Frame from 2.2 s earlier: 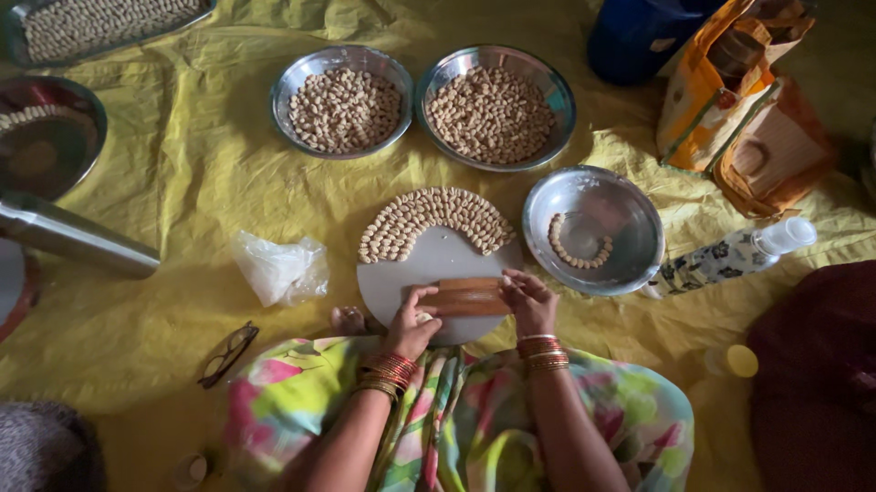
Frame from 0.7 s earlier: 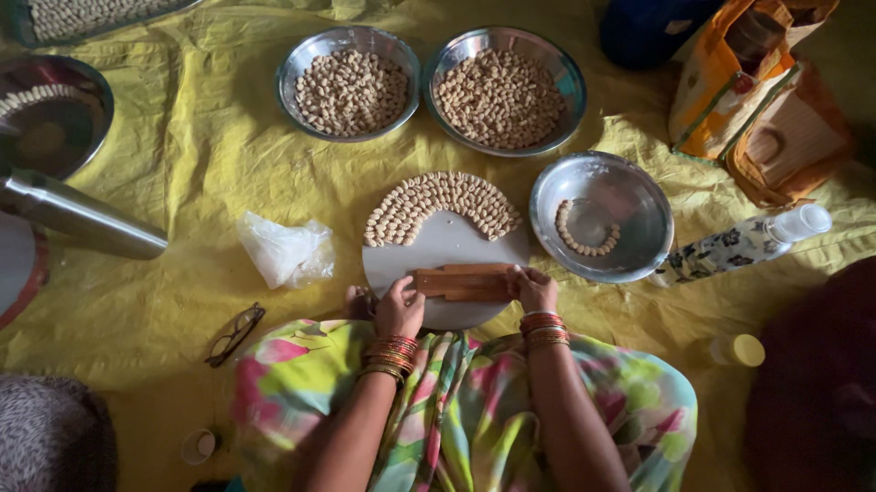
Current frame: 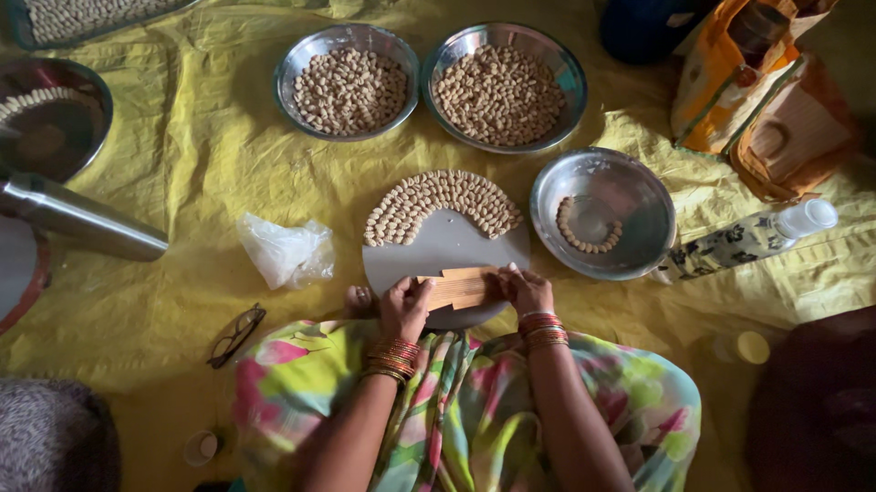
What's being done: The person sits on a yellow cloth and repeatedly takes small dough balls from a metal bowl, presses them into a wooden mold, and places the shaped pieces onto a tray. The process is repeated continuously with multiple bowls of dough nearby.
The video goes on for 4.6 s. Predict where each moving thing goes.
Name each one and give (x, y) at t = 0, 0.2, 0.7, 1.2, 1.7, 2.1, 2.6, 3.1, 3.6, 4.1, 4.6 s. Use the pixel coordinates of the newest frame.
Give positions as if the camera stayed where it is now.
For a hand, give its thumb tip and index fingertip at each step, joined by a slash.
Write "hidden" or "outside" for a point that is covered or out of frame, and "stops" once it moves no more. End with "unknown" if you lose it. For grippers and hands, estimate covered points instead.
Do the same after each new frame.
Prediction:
right hand: (511, 268)/(503, 272) (500, 274)/(498, 273) (482, 282)/(479, 277) (461, 287)/(457, 283) (460, 287)/(461, 281) (464, 286)/(466, 280) (468, 286)/(472, 283) (477, 288)/(480, 287) (481, 288)/(481, 285) (478, 284)/(481, 279) (505, 267)/(506, 263)

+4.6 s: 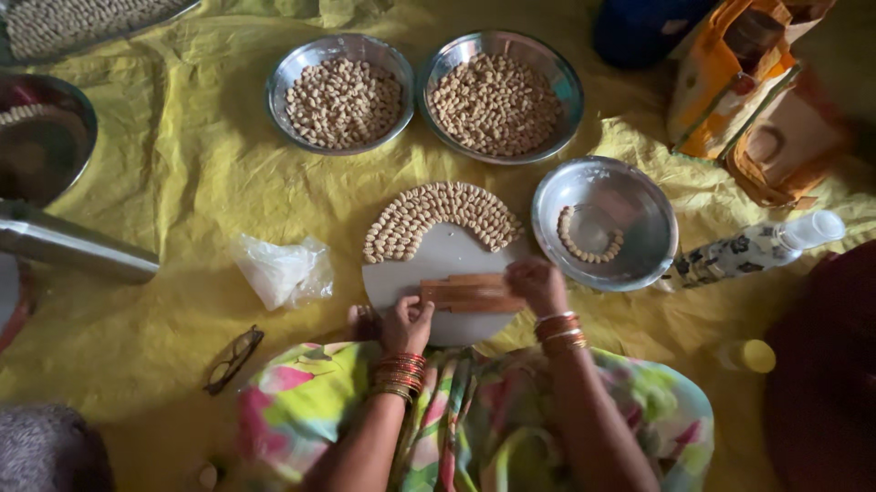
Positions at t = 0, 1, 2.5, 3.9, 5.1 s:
left hand: (431, 304)/(418, 303) (439, 292)/(436, 294) (458, 318)/(470, 330) (454, 314)/(461, 294) (428, 305)/(411, 287)
right hand: (511, 276)/(512, 272) (583, 200)/(580, 196) (476, 327)/(466, 321) (538, 278)/(527, 269) (523, 264)/(512, 270)

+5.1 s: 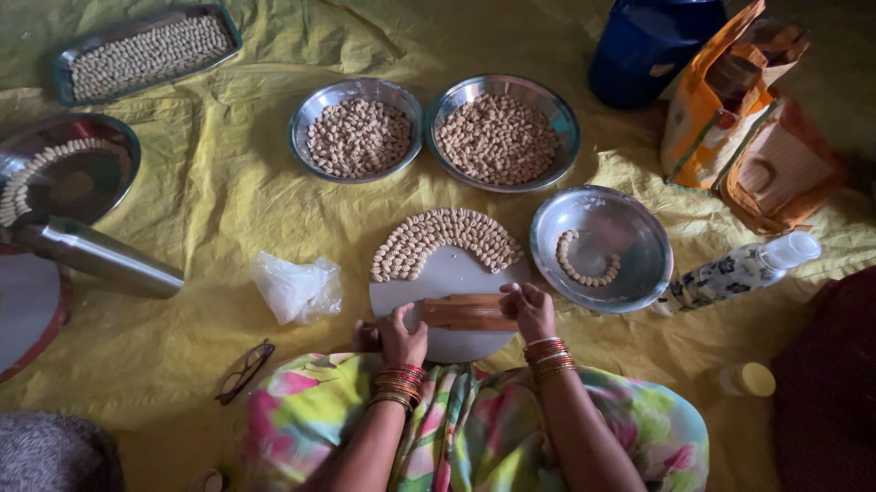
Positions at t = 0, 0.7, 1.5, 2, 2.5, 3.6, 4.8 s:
left hand: (423, 324)/(408, 306) (424, 319)/(412, 305) (425, 310)/(417, 310) (442, 313)/(433, 329) (422, 304)/(429, 322) (425, 310)/(415, 320) (444, 324)/(447, 326)
right hand: (514, 285)/(504, 292) (505, 296)/(502, 293) (507, 289)/(505, 296) (502, 297)/(500, 299) (496, 301)/(494, 296) (473, 313)/(474, 305) (450, 326)/(450, 314)

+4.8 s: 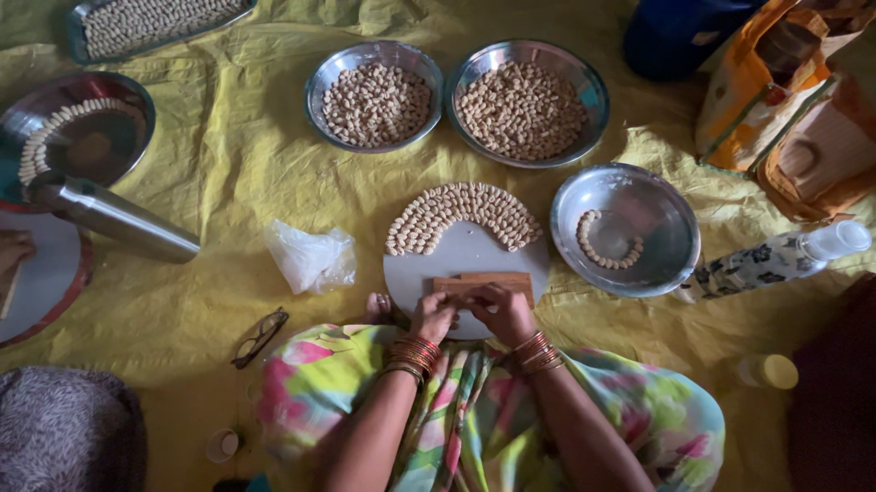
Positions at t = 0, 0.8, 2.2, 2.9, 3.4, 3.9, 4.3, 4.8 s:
ridged wooden mold: (482, 288) (482, 288) (469, 293) stops
left hand: (459, 300)/(463, 302) (446, 292)/(444, 286) (446, 279)/(447, 298) (443, 277)/(446, 293) (444, 277)/(447, 294) (446, 279)/(441, 302) (442, 281)/(439, 299) (433, 274)/(429, 300)
right hand: (467, 304)/(467, 292) (517, 272)/(515, 265) (495, 286)/(491, 283) (476, 293)/(481, 287) (487, 292)/(491, 286) (497, 289)/(498, 287) (505, 294)/(505, 290) (498, 290)/(502, 285)

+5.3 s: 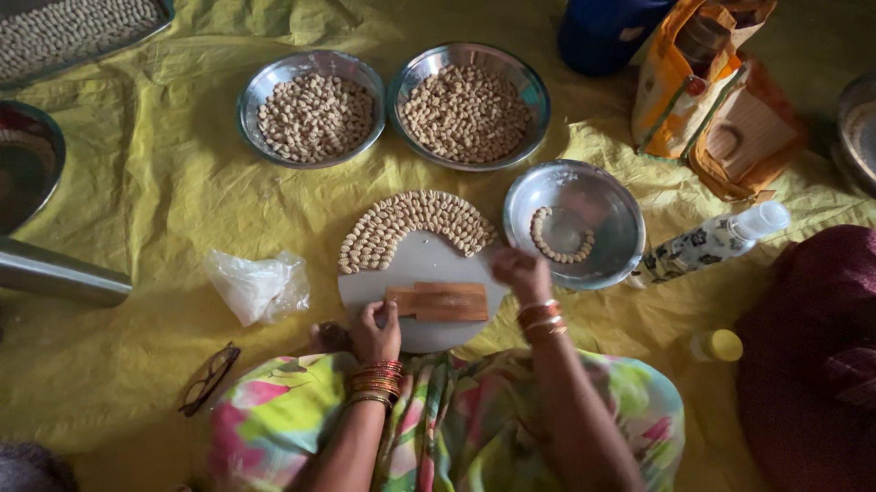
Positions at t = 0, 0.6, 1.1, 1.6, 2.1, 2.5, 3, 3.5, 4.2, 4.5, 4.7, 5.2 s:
left hand: (392, 302)/(383, 305) (403, 296)/(400, 296) (405, 296)/(403, 295) (415, 304)/(407, 294) (392, 297)/(404, 282) (424, 308)/(441, 296) (435, 317)/(448, 315) (421, 321)/(412, 292) (426, 306)/(435, 321) (429, 311)/(436, 318) (431, 314)/(434, 322) (436, 325)/(434, 330)
right hand: (497, 264)/(498, 261) (557, 198)/(557, 197) (551, 197)/(550, 195) (566, 199)/(560, 185) (421, 338)/(422, 308) (426, 333)/(423, 319) (452, 325)/(442, 319) (485, 289)/(481, 283) (448, 309)/(449, 302) (440, 319)/(437, 311) (438, 321)/(436, 313) (461, 302)/(457, 294)

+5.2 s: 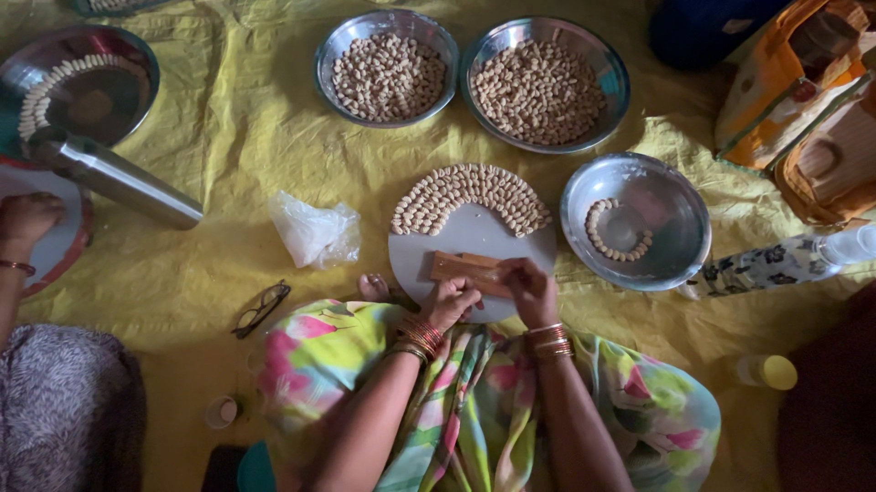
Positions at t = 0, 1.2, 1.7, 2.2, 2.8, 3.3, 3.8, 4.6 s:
left hand: (478, 294)/(475, 299) (472, 290)/(472, 286) (455, 284)/(458, 278) (434, 264)/(429, 269) (436, 273)/(427, 270) (432, 259)/(430, 273) (449, 260)/(458, 271) (447, 259)/(450, 270)
right hand: (507, 276)/(504, 267) (486, 287)/(489, 276) (518, 265)/(515, 257) (521, 260)/(519, 260) (510, 269)/(509, 270) (518, 262)/(515, 265) (506, 266)/(503, 267) (483, 273)/(485, 269)

